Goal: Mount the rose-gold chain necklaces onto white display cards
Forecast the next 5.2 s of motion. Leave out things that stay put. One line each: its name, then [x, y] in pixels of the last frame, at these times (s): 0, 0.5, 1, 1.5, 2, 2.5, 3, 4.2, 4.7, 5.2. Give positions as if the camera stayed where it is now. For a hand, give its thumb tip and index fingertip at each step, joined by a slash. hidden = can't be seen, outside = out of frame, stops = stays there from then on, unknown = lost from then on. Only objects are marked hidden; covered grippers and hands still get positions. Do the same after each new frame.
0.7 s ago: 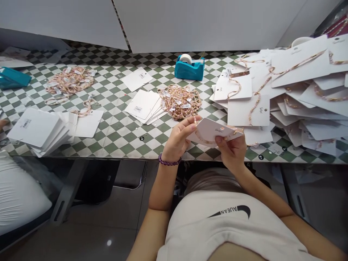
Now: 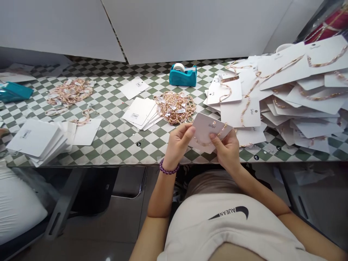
white display card: [209, 133] [198, 124] [201, 124] [201, 126] [201, 128] [201, 125] [199, 125] [211, 120] [197, 152] [190, 138]
rose-gold chain necklace: [206, 144] [200, 133] [202, 135] [204, 137] [203, 139] [203, 135] [202, 134] [208, 134] [191, 148] [188, 138]
left hand: [196, 127]/[198, 128] [188, 124]/[185, 119] [190, 126]/[188, 120] [190, 125]/[188, 119] [192, 127]/[191, 121] [190, 126]/[189, 118] [189, 126]/[188, 119] [198, 136]/[183, 112] [215, 178]/[209, 117] unknown
right hand: [210, 135]/[215, 128] [221, 121]/[226, 100] [219, 122]/[225, 111] [220, 122]/[219, 113] [218, 123]/[213, 120] [221, 121]/[220, 120] [215, 125]/[210, 119] [214, 133]/[217, 123] [197, 152]/[196, 130] [194, 153]/[195, 150]

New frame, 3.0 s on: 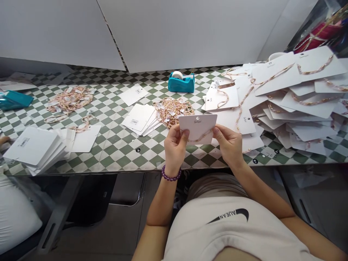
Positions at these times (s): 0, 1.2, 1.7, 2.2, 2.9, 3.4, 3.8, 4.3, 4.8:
white display card: [198, 129] [210, 124] [196, 157] [189, 143] [182, 128] [199, 136] [201, 135] [194, 137] [190, 127]
rose-gold chain necklace: [201, 138] [207, 138] [190, 153] [187, 143] [193, 137] [205, 142] [209, 143] [202, 141] [195, 138]
left hand: [188, 131]/[186, 124] [197, 140]/[182, 117] [215, 183]/[206, 122] unknown
right hand: [213, 129]/[209, 124] [213, 137]/[215, 127] [196, 156]/[195, 134] [193, 157]/[194, 154] [220, 144]/[209, 151] [200, 131]/[194, 122] [205, 128]/[186, 105] [203, 128]/[177, 120] [196, 124]/[180, 106]

